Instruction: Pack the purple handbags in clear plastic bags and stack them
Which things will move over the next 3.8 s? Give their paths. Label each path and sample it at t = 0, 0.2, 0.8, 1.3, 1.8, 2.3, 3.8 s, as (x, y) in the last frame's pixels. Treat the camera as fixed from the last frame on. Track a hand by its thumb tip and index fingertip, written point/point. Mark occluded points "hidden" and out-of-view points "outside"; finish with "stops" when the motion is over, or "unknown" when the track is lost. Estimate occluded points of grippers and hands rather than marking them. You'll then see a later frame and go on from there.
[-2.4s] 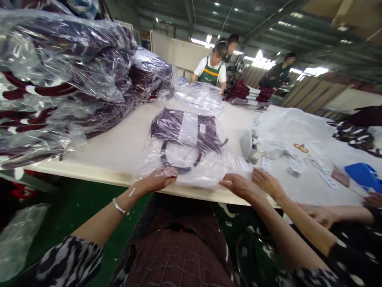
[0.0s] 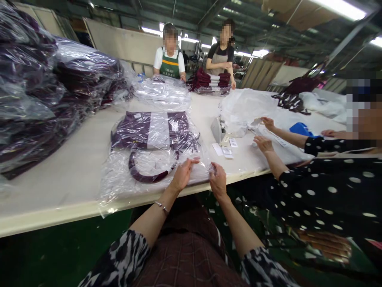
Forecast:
left hand: (191, 159)/(201, 161) (203, 180)/(204, 170) (147, 183)/(147, 177) (156, 182)/(151, 170) (113, 197)/(93, 191) (59, 210)/(44, 194) (137, 119)/(135, 113)
right hand: (212, 170)/(210, 162) (215, 168)/(213, 162) (200, 175)/(200, 170) (200, 177)/(202, 180) (150, 168)/(146, 153) (150, 150)/(148, 137) (165, 121)/(172, 117)

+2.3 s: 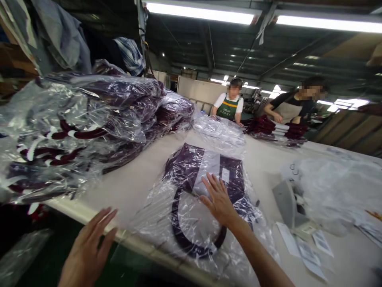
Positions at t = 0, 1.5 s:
clear plastic bag: (202, 203) (202, 189)
left hand: (115, 233)/(115, 209) (194, 154)/(193, 148)
right hand: (200, 198)/(201, 181) (220, 165)/(226, 161)

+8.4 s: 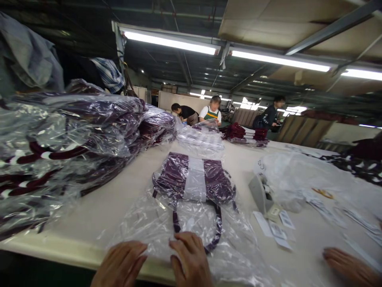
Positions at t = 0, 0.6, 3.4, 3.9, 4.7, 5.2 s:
clear plastic bag: (193, 206) (194, 208) (197, 200) (193, 213) (189, 213) (191, 207)
left hand: (140, 260)/(147, 249) (184, 272)/(190, 275) (166, 184)/(162, 180) (145, 254)/(141, 230) (104, 259)/(100, 272) (112, 233)/(101, 251)
right hand: (173, 257)/(168, 246) (206, 237)/(204, 243) unknown

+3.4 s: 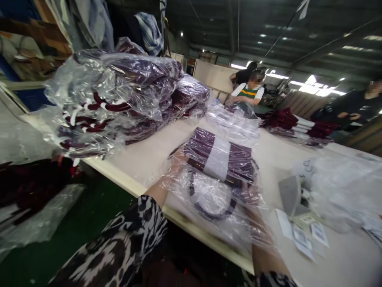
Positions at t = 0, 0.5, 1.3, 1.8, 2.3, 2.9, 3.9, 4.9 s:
clear plastic bag: (215, 177) (210, 187) (207, 185) (209, 180) (215, 180) (217, 182) (214, 178) (213, 179)
left hand: (189, 154)/(186, 150) (165, 200)/(164, 183) (138, 191)/(135, 198) (144, 176)/(136, 185) (219, 164)/(214, 171) (208, 166)/(206, 168) (191, 158)/(183, 161) (203, 181)/(210, 176)

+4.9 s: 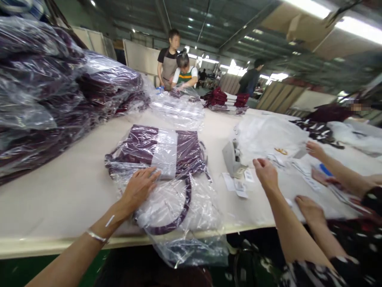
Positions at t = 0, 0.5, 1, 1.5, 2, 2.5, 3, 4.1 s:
purple handbag with white paper band: (162, 157) (162, 157) (162, 157) (162, 157) (162, 157) (164, 157) (148, 154) (143, 153)
clear plastic bag: (165, 175) (166, 173) (167, 175) (165, 170) (163, 171) (166, 171) (142, 167) (117, 169)
right hand: (255, 160)/(254, 161) (243, 159)/(245, 161) (244, 180)/(249, 183) (159, 172)/(164, 174) unknown

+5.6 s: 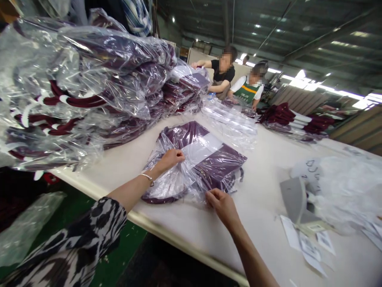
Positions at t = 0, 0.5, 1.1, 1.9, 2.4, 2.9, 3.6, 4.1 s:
right hand: (205, 193)/(206, 202) (212, 199)/(212, 204) (212, 202)/(213, 209) (353, 224)/(341, 226) unknown

